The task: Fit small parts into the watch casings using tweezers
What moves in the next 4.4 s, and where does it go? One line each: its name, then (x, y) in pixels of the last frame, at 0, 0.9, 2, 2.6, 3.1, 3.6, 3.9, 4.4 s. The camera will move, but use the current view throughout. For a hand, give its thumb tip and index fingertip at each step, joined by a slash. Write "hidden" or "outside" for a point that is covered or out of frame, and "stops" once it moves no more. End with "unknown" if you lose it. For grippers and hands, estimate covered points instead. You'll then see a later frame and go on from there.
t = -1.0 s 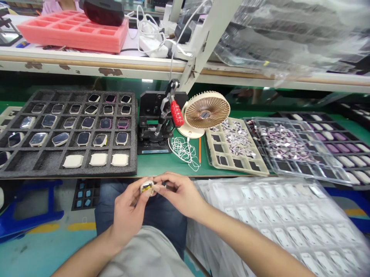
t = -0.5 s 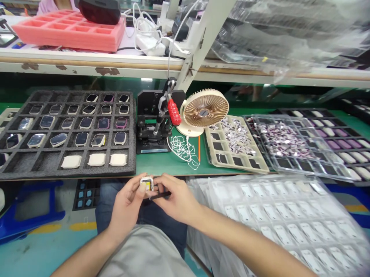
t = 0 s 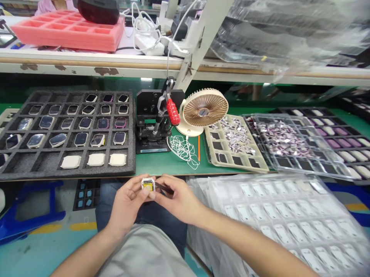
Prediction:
cream smartwatch casing: (148, 185) (149, 187) (149, 193) (150, 196) (152, 190) (154, 192) (161, 192) (162, 194)
black tweezers: (164, 189) (189, 172) (179, 206) (189, 217) (205, 147) (265, 130) (248, 140) (243, 143)
left hand: (148, 187)/(148, 175) (149, 185)/(149, 174) (152, 189)/(151, 177) (147, 187)/(154, 180) (153, 187)/(155, 181) (158, 190)/(157, 183) (160, 188)/(161, 181) (163, 192)/(160, 180)
right hand: (149, 192)/(155, 192) (186, 164)/(172, 179) (164, 200)/(157, 198) (164, 204)/(159, 201) (192, 146)/(190, 144) (252, 136)/(243, 137) (243, 145)/(244, 145) (235, 147)/(241, 149)

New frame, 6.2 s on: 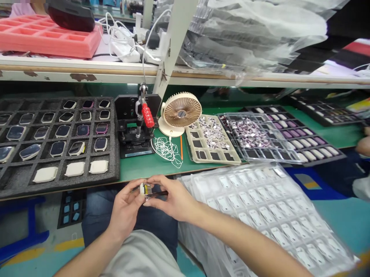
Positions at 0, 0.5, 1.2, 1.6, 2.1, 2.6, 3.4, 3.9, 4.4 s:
cream smartwatch casing: (145, 190) (154, 195) (162, 201) (173, 213) (155, 215) (152, 213) (147, 203) (149, 189) (144, 154)
black tweezers: (157, 194) (169, 206) (233, 180) (191, 206) (189, 224) (175, 240) (158, 210) (162, 182) hidden
white watch back cover: hidden hidden hidden (177, 196) (169, 207) (155, 211) (148, 201) (150, 188) (144, 153)
left hand: (144, 194)/(142, 181) (151, 199)/(150, 186) (160, 196)/(161, 187) (171, 210)/(174, 199) (151, 216)/(156, 201) (151, 221)/(151, 200) (146, 201)/(144, 192) (143, 194)/(152, 186) (143, 156)/(145, 152)
right hand: (145, 202)/(147, 183) (153, 206)/(156, 194) (231, 184)/(234, 185) (182, 201)/(179, 200) (169, 219)/(168, 210) (158, 223)/(156, 216) (151, 211)/(150, 209) (154, 181)/(157, 195) (153, 127)/(137, 110)

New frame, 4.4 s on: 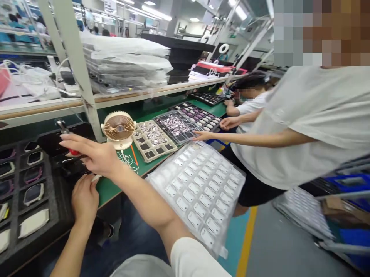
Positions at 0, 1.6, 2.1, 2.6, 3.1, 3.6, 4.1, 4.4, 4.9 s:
black tweezers: hidden hidden outside outside (46, 107) (78, 162) (99, 173) (87, 195) (83, 230)
cream smartwatch casing: hidden (114, 176) outside outside stops
red toggle press lever: (72, 147) (47, 103) (47, 103) (48, 104) (49, 106) (71, 145) stops
left hand: (95, 181)/(97, 176) (88, 176)/(91, 164) (97, 173)/(92, 164) unknown
right hand: (84, 152)/(61, 144) (118, 180)/(112, 174) outside outside (30, 108)/(21, 91) (63, 156)/(55, 157) (82, 183)/(104, 187) (83, 174)/(82, 199) (64, 242)/(37, 251)

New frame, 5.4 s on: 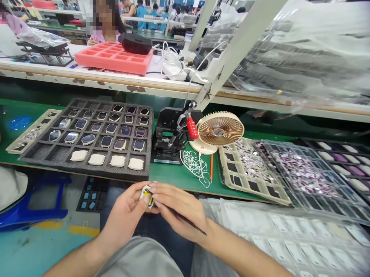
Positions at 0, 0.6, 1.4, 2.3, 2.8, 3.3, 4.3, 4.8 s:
black tweezers: (186, 220) (189, 227) hidden (228, 179) (272, 154) (252, 165) (195, 196) (190, 206)
cream smartwatch casing: (147, 197) (151, 194) (158, 196) (179, 209) (183, 209) (181, 207) (188, 188) (185, 189)
left hand: (153, 193)/(153, 184) (155, 194)/(153, 184) (155, 195)/(157, 183) (164, 203)/(164, 194) (166, 200)/(167, 195) (164, 199)/(164, 192) (171, 195)/(164, 181) (169, 195)/(163, 183)
right hand: (161, 204)/(151, 198) (163, 208)/(154, 201) (200, 172)/(196, 166) (214, 179)/(211, 178) (253, 153)/(245, 154) (233, 151)/(237, 153) (180, 196)/(178, 196) (175, 199)/(175, 200)

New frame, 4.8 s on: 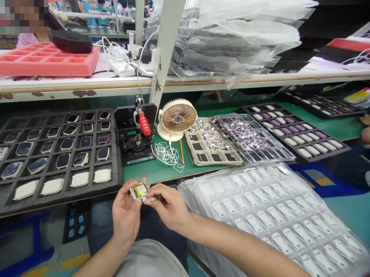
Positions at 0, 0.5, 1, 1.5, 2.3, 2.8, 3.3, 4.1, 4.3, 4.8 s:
black tweezers: (161, 200) (157, 214) (226, 198) (230, 214) (184, 233) (166, 239) (169, 217) (171, 160) (161, 161) (142, 162)
cream smartwatch casing: (139, 191) (142, 199) (159, 202) (173, 219) (155, 215) (152, 214) (151, 206) (148, 178) (149, 160) (145, 169)
white watch back cover: hidden hidden hidden (218, 208) (161, 213) (154, 212) (151, 204) (148, 176) (149, 159) (145, 168)
red toggle press lever: (145, 124) (145, 124) (145, 124) (145, 124) (145, 124) (145, 124) (145, 124) (145, 124) (144, 127) (134, 79)
left hand: (139, 197)/(133, 186) (140, 205)/(137, 191) (155, 198)/(156, 190) (170, 215)/(174, 205) (153, 222)/(153, 204) (153, 222)/(149, 202) (147, 202)/(146, 194) (147, 179)/(152, 174) (147, 163)/(151, 159) (143, 172)/(147, 166)
right hand: (146, 199)/(147, 199) (148, 206)/(147, 198) (217, 202)/(216, 204) (216, 208)/(215, 205) (164, 224)/(165, 217) (159, 225)/(155, 215) (155, 214)/(156, 202) (159, 157)/(158, 157) (148, 135)/(140, 122) (142, 151)/(138, 149)

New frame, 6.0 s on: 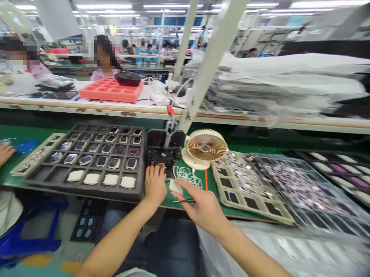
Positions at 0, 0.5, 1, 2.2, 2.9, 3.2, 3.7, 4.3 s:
cream smartwatch casing: (176, 187) (55, 170) (55, 175) stops
black tweezers: (183, 201) (51, 174) (159, 111) (196, 182) (161, 212) (165, 234) (172, 228) (169, 228)
cream smartwatch casing: (132, 164) (132, 164) (132, 164) (134, 162) (147, 185) (151, 196) (150, 204) (150, 206)
white watch back cover: (176, 186) (55, 169) (55, 175) stops
red toggle press lever: (170, 110) (170, 110) (163, 110) (171, 146) stops
left hand: (164, 176)/(164, 166) (162, 179)/(161, 165) (165, 178)/(164, 167) (133, 166)/(133, 160) (148, 188)/(142, 171) (149, 198)/(149, 177) (148, 209)/(144, 186) (149, 213)/(145, 195)
right hand: (178, 192)/(174, 182) (50, 177)/(58, 167) (148, 109)/(148, 106) (186, 175)/(183, 180) (152, 196)/(146, 183) (161, 207)/(157, 195) (157, 214)/(157, 201) (157, 217)/(157, 205)

